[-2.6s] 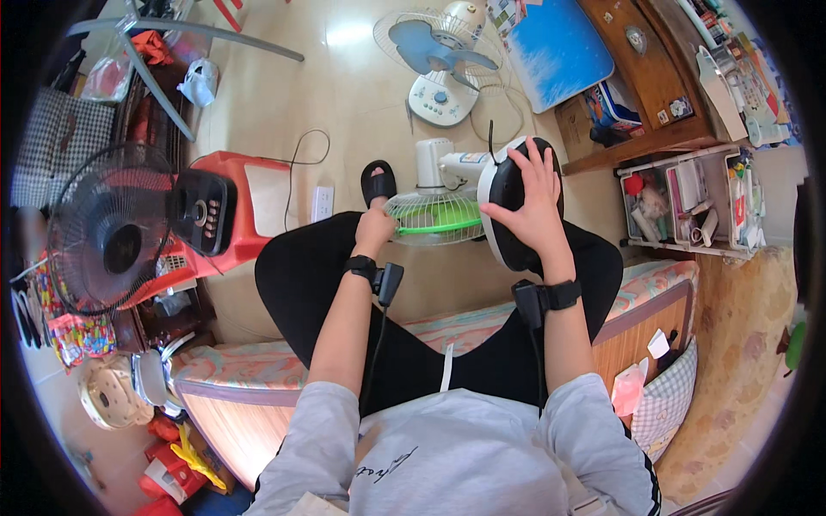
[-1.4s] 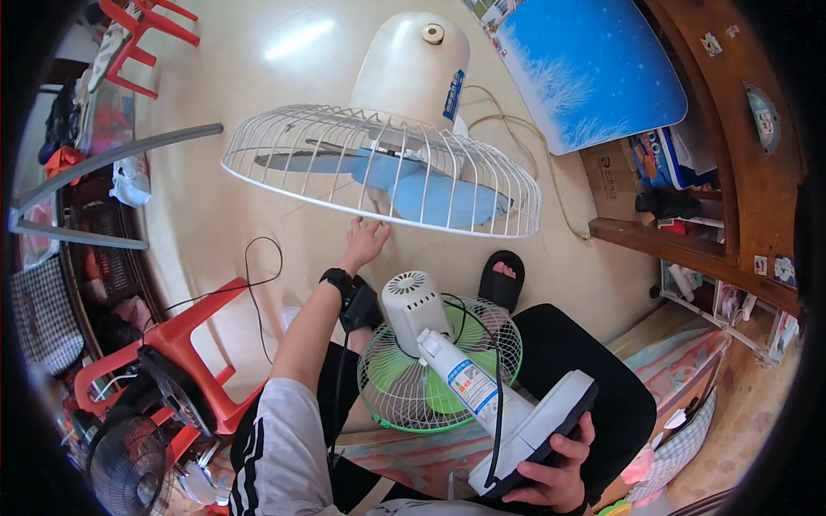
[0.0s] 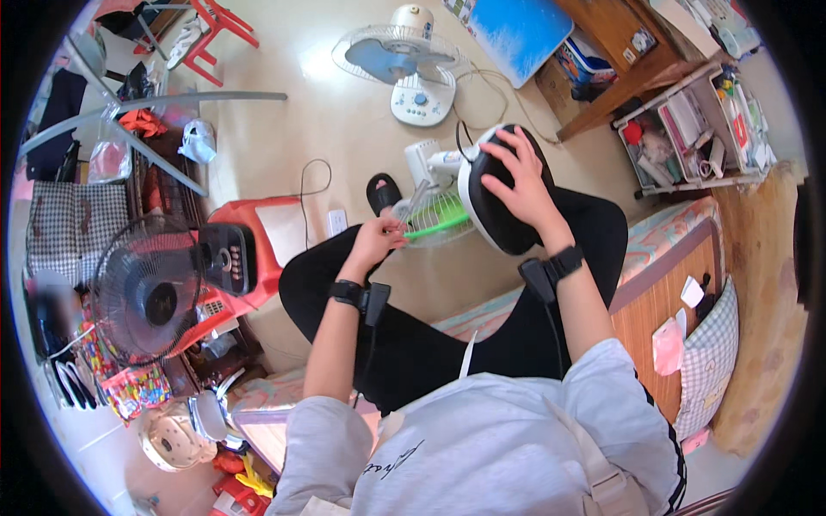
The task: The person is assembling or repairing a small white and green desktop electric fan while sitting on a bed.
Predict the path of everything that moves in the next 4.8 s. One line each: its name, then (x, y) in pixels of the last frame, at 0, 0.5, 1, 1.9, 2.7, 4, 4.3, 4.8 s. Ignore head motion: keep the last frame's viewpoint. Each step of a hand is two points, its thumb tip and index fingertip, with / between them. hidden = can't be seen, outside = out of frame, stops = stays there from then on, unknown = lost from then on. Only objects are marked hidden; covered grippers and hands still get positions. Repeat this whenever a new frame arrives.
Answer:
small thin screwdriver: (414, 203) (439, 240) (431, 251) (439, 247) (439, 249) (427, 247) stops
left hand: (399, 235)/(404, 230) (421, 250)/(428, 243) (421, 248)/(427, 240) (419, 241)/(425, 232) (394, 247)/(404, 229) stops
right hand: (487, 181)/(488, 150) (489, 193)/(493, 161) (442, 265)/(438, 255) (457, 252)/(459, 245) (450, 246)/(452, 238) (443, 243)/(447, 238) (439, 245)/(442, 234) (436, 245)/(440, 238)

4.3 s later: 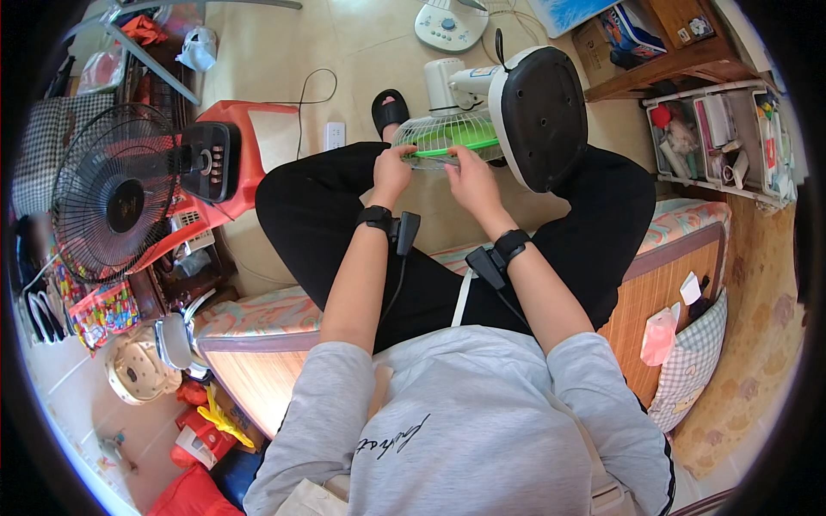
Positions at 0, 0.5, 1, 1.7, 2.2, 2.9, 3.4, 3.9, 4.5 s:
small thin screwdriver: (439, 159) (434, 160) (433, 160) (433, 160) (434, 163) (429, 166) (430, 174) (422, 170) (435, 164)
right hand: (451, 166)/(456, 155) (448, 166)/(452, 159) (447, 165)/(451, 160) (446, 162)/(451, 170) (445, 170)/(445, 163) (440, 175)/(444, 172) (441, 177)/(431, 185) (435, 184)/(431, 179) (446, 171)/(449, 175)

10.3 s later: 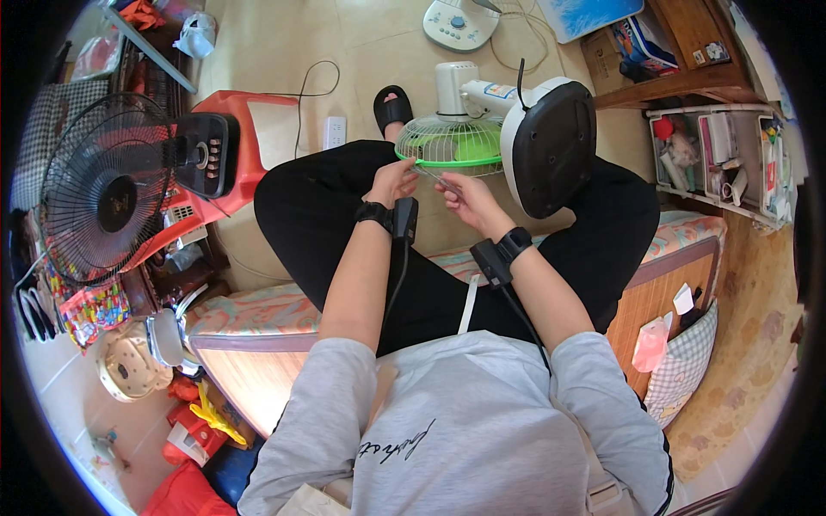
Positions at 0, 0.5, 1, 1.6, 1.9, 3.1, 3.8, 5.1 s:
right hand: (447, 177)/(441, 177) (439, 179)/(432, 186) (449, 168)/(442, 174) (444, 176)/(443, 176) (441, 177)/(439, 169) (452, 165)/(442, 174) (445, 168)/(444, 161) (442, 174)/(434, 187)

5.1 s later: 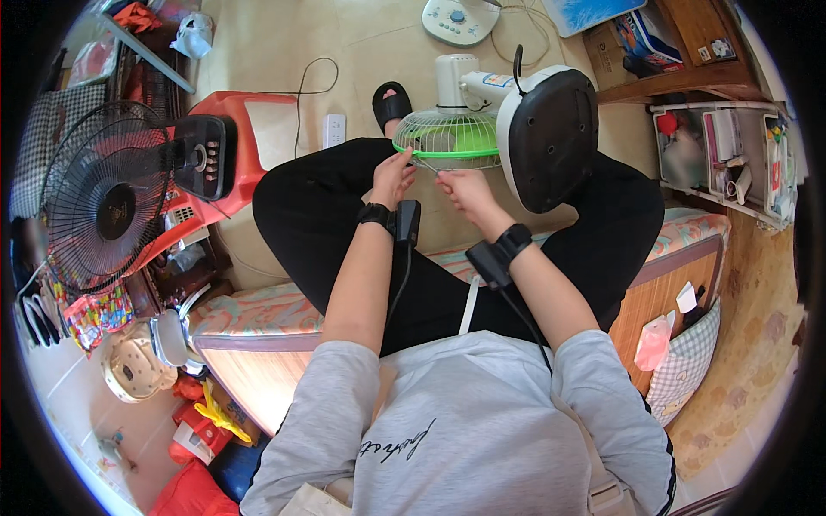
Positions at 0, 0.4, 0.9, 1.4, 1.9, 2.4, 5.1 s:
right hand: (441, 172)/(434, 185) (448, 164)/(448, 165) (446, 173)/(440, 183) (450, 169)/(449, 172) (446, 176)/(443, 180) (461, 156)/(442, 169) (453, 158)/(455, 160)

